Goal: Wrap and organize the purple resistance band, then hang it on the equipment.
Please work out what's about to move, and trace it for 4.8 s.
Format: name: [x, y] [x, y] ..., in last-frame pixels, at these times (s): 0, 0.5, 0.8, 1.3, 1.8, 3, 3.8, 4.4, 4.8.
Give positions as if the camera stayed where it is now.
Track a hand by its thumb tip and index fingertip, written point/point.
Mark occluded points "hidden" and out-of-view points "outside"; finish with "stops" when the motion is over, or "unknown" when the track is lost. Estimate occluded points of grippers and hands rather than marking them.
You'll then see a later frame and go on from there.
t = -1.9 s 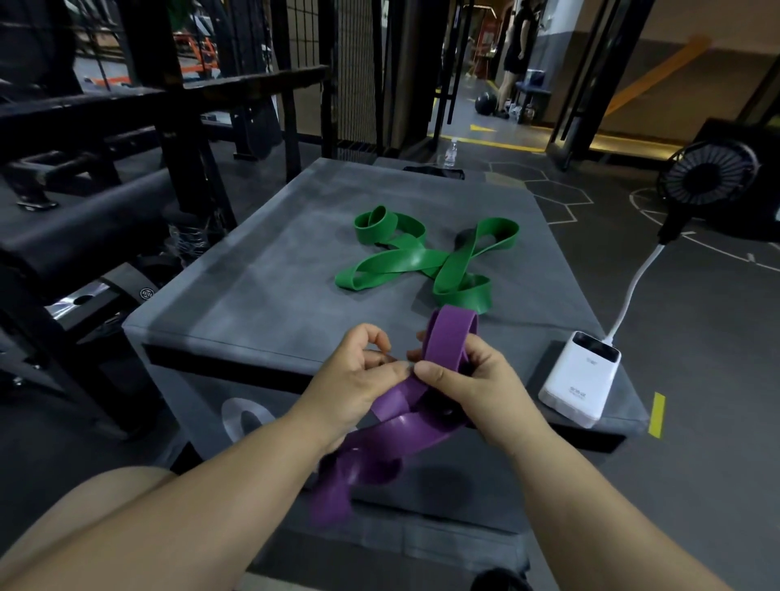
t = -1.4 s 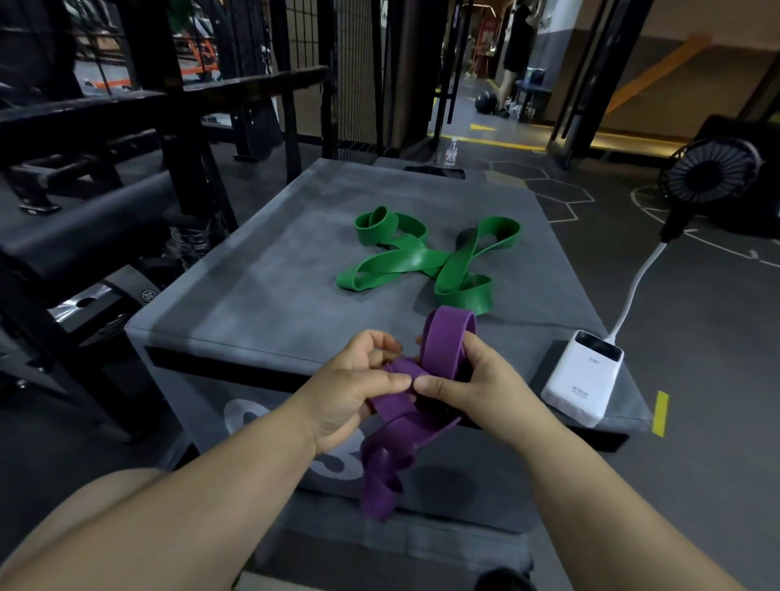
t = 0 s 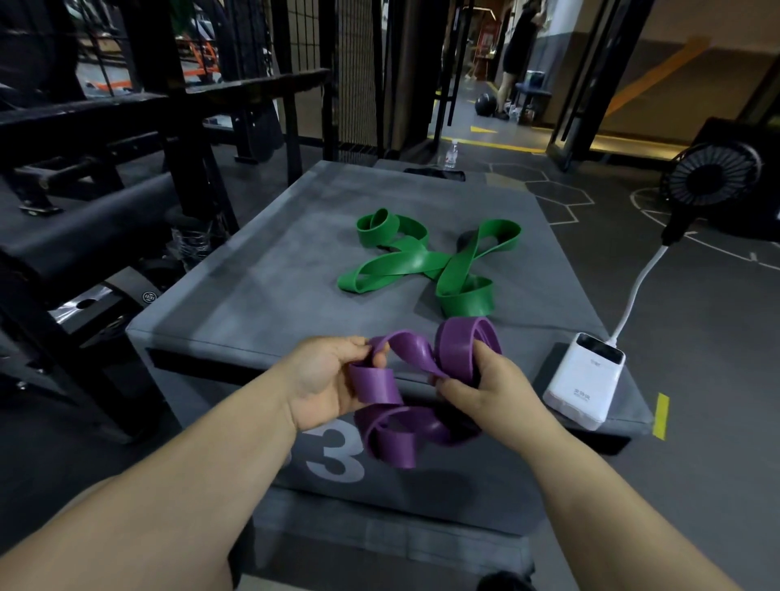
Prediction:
purple resistance band: [424, 390] [444, 413] [429, 392] [409, 412] [408, 422] [424, 398] [463, 364] [467, 359] [468, 357]
left hand: [374, 348]/[393, 346] [432, 386]/[412, 383] [395, 344]/[401, 357] [426, 390]/[393, 348] [397, 342]/[409, 348] [408, 354]/[399, 332] [405, 396]/[420, 368] [390, 382]/[410, 352] [381, 331]/[381, 355]
right hand: [436, 382]/[440, 365] [455, 354]/[447, 352] [436, 374]/[438, 367] [432, 400]/[414, 384] [400, 413]/[400, 415] [454, 340]/[419, 355] [522, 308]/[494, 310] [533, 318]/[521, 319] [538, 311]/[531, 315]

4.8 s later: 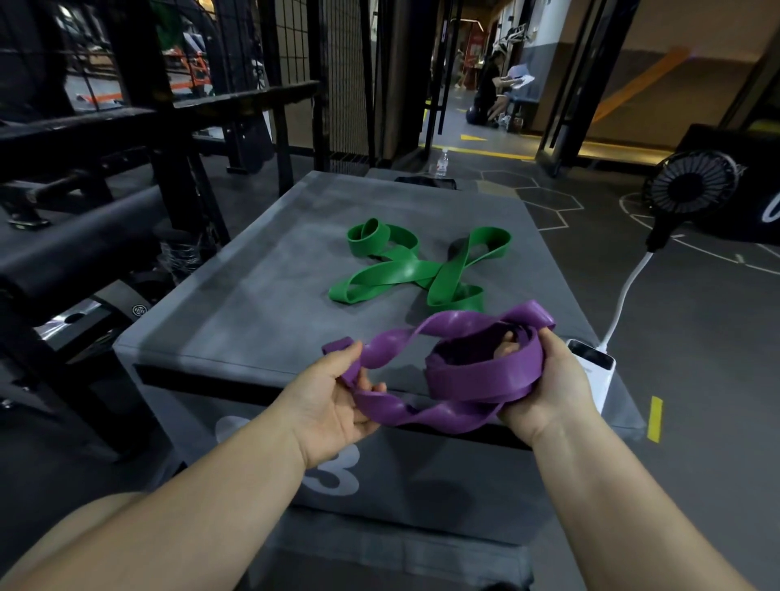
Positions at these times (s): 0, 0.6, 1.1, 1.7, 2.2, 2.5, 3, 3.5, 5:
purple resistance band: [457, 368] [467, 363] [460, 359] [480, 356] [469, 364] [474, 359] [473, 371] [495, 377] [423, 380]
left hand: [370, 344]/[370, 368] [354, 351]/[360, 350] [347, 353]/[348, 344] [357, 356]/[367, 357] [367, 355]/[358, 352] [335, 330]/[342, 329] [346, 366]/[358, 335] [384, 394]/[393, 407] [389, 381]/[410, 358]
right hand: [526, 320]/[519, 325] [540, 306]/[534, 318] [535, 306]/[525, 328] [556, 306]/[556, 321] [541, 320]/[545, 331] [547, 316]/[543, 326] [537, 318]/[531, 328] [554, 317]/[558, 331] [434, 339]/[423, 365]

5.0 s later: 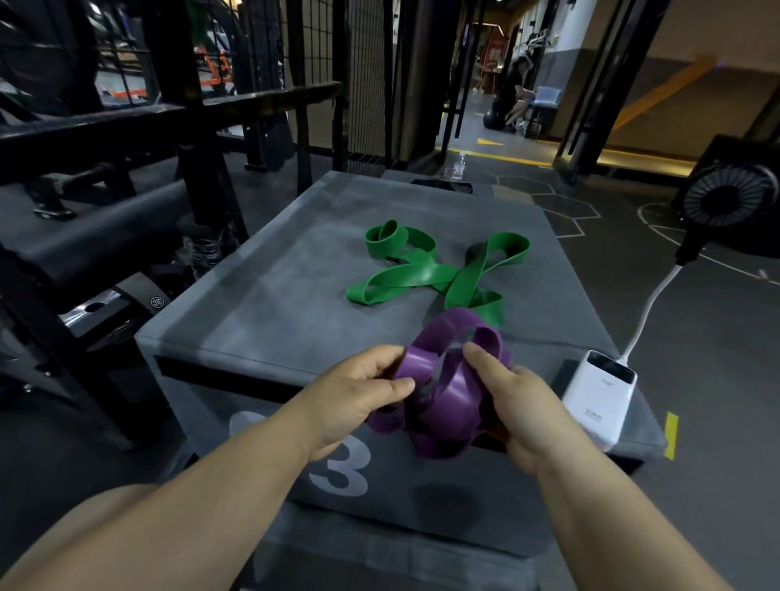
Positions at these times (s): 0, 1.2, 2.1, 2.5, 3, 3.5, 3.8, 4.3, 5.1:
purple resistance band: [445, 385] [441, 407] [433, 410] [428, 412] [428, 414] [426, 430] [419, 418] [418, 439] [417, 424]
left hand: [411, 385]/[432, 363] [409, 387]/[419, 361] [415, 392]/[409, 379] [397, 389]/[415, 372] [452, 439]/[415, 374] [424, 420]/[433, 398] [396, 399]/[404, 386] [399, 420]/[415, 406] [386, 336]/[406, 370]
right hand: [457, 345]/[445, 371] [456, 366]/[445, 381] [451, 347]/[422, 390] [427, 356]/[444, 404] [437, 350]/[419, 403] [444, 346]/[418, 395] [492, 335]/[499, 360] [435, 408]/[425, 369] [438, 402]/[432, 382]

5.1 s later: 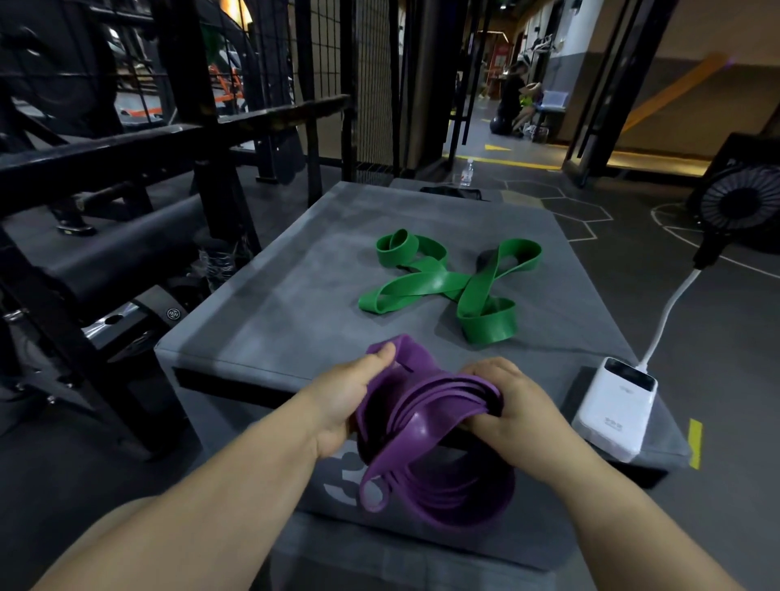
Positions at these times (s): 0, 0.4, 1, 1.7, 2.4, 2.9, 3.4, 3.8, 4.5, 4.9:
purple resistance band: [433, 435] [434, 439] [435, 446] [426, 426] [437, 482] [425, 465] [438, 459] [435, 456] [426, 464] [429, 470]
left hand: [399, 347]/[420, 380] [410, 364]/[432, 388] [414, 371]/[438, 395] [358, 338]/[362, 370] [422, 358]/[447, 432] [457, 400]/[432, 403] [450, 433]/[433, 379] [432, 408]/[435, 380] [428, 430]/[438, 394] [430, 426]/[439, 398]
right hand: [453, 413]/[446, 393] [443, 422]/[443, 391] [448, 435]/[416, 372] [468, 435]/[447, 390] [444, 441]/[426, 406] [450, 425]/[441, 397] [451, 437]/[440, 393] [465, 440]/[442, 392] [453, 439]/[434, 411] [452, 437]/[438, 421]

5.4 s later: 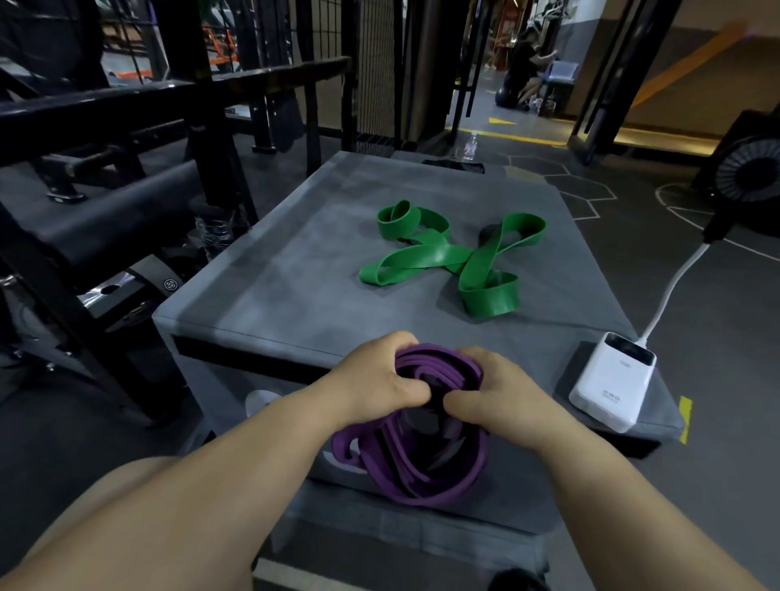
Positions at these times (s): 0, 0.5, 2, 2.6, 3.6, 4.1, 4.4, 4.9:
purple resistance band: [417, 429] [421, 437] [430, 408] [338, 413] outside outside outside outside
left hand: [425, 388]/[424, 370] [428, 421]/[441, 374] [434, 398]/[424, 335] [340, 385]/[331, 300] outside unknown
right hand: [442, 404]/[433, 378] [440, 394]/[446, 379] [434, 383]/[415, 356] [327, 377]/[313, 353] outside unknown

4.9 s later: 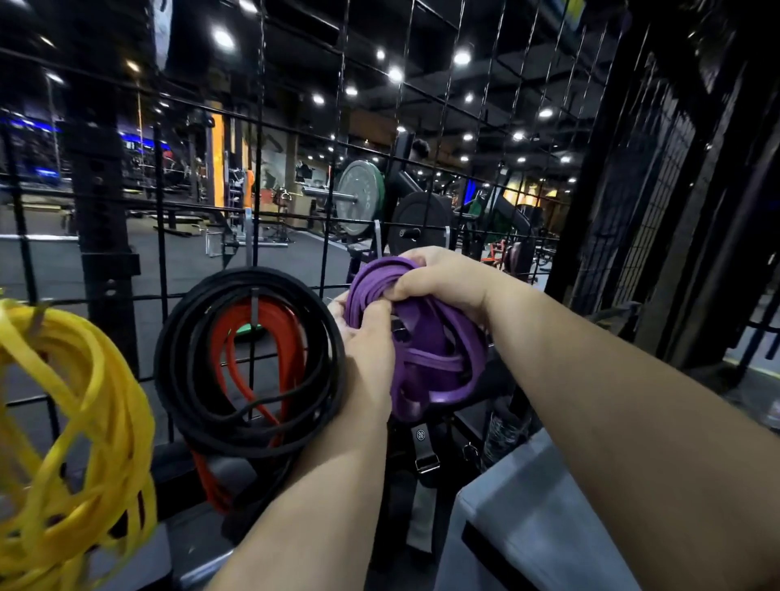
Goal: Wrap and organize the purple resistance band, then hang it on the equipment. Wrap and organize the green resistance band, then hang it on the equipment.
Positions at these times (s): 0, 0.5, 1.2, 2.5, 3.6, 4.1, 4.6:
purple resistance band: [417, 336] [416, 350] [391, 351] [363, 333] hidden hidden hidden
left hand: [388, 290]/[369, 286] [401, 309]/[378, 298] [390, 370]/[365, 331] [512, 457]/[518, 476] outside outside outside
right hand: [388, 300]/[383, 290] [384, 302]/[373, 295] [403, 349]/[397, 321] [588, 462]/[568, 464] outside outside outside

